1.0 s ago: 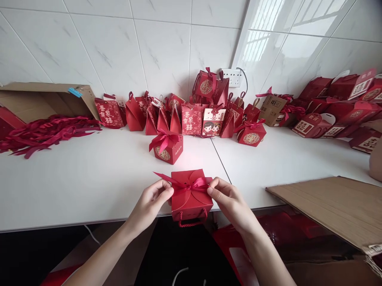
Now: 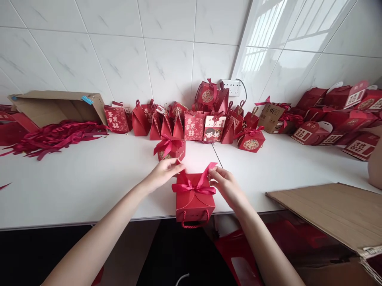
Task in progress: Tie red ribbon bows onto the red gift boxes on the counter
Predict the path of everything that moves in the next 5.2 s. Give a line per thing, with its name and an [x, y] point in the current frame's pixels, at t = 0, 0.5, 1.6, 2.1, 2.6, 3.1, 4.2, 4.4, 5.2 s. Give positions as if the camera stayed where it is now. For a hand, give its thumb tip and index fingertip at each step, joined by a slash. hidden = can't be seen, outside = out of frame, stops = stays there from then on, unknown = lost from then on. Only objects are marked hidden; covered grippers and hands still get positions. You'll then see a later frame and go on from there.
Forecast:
left hand: [187, 164]/[186, 172] [196, 166]/[190, 174] [190, 188]/[192, 194] [191, 192]/[192, 197] [191, 192]/[192, 196] [183, 186]/[183, 180] [179, 192]/[166, 206] [179, 192]/[166, 206] [152, 176]/[162, 179]
right hand: [208, 169]/[209, 178] [192, 169]/[197, 176] [186, 171]/[190, 177] [186, 170]/[189, 176] [202, 157]/[199, 172] [211, 159]/[209, 163] [212, 180]/[212, 183] [212, 180]/[218, 184] [226, 189]/[234, 188]

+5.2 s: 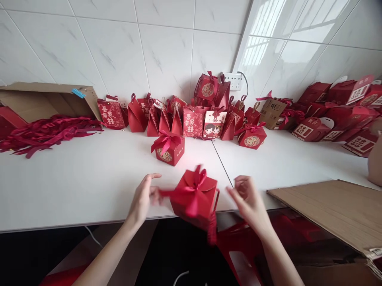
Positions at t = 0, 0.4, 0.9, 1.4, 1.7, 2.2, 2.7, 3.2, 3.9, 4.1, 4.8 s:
red gift box with bow and cord handle: [195, 197] [198, 192] [199, 191] [200, 190] [200, 192] [198, 192] [202, 192] [202, 191] [200, 193] stops
left hand: [150, 175]/[160, 177] [161, 176]/[164, 178] [176, 183]/[175, 186] [185, 233]/[194, 219] [185, 250]/[193, 228] [189, 190]/[189, 198] [199, 181]/[190, 183] [186, 176]/[184, 173] [183, 180]/[177, 192] [184, 181]/[179, 192] [187, 174]/[176, 187]
right hand: [227, 188]/[235, 186] [231, 193]/[229, 179] [205, 196]/[214, 173] [219, 204]/[226, 191] [212, 203]/[221, 218] [214, 205]/[226, 221] [215, 200]/[226, 216] [231, 225]/[234, 232] [213, 171]/[221, 187] [214, 174]/[219, 189] [199, 185]/[197, 183]

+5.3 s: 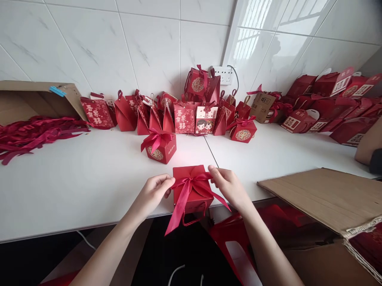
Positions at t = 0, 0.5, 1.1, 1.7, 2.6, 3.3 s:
red gift box with bow and cord handle: [192, 189] [192, 189] [192, 190] [193, 191] [212, 194] hidden
left hand: [174, 178]/[165, 192] [173, 176]/[164, 189] [174, 175]/[165, 189] [176, 175]/[167, 190] [212, 220]/[214, 227] [287, 200]/[277, 209]
right hand: [208, 166]/[217, 184] [211, 170]/[212, 175] [214, 185]/[214, 190] [219, 203]/[220, 201] [207, 215]/[243, 175] unknown

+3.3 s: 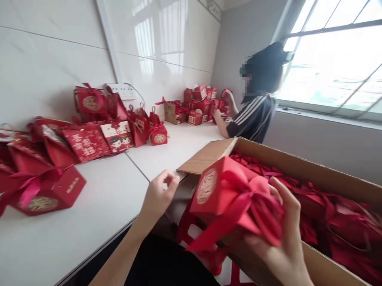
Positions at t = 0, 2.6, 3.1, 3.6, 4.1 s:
small red gift box with bow: hidden [39, 221] [39, 221] [32, 230] [61, 243]

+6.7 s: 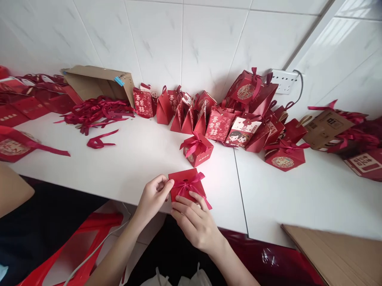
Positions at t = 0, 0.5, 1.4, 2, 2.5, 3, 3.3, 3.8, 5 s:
small red gift box with bow: [187, 189] [186, 188] [187, 188] [192, 192] [228, 219] outside hidden outside hidden
left hand: [175, 180]/[167, 191] [180, 170]/[169, 181] [177, 172]/[168, 182] [184, 177]/[181, 178] [231, 253]/[239, 278] [282, 234]/[275, 234] outside outside unknown
right hand: [179, 216]/[169, 215] [206, 174]/[209, 186] [207, 183]/[207, 190] [193, 211]/[212, 175] [216, 242]/[285, 210] outside unknown

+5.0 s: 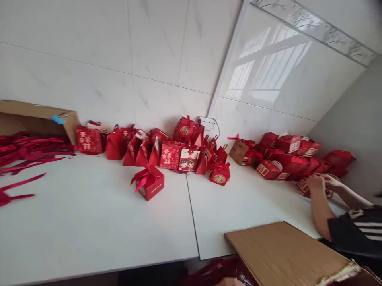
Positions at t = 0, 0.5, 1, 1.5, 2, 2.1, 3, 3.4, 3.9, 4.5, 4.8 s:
small red gift box with bow: [149, 183] [153, 182] [154, 226] [159, 223] [156, 234] [155, 234] [156, 232] [156, 234] [154, 232] stops

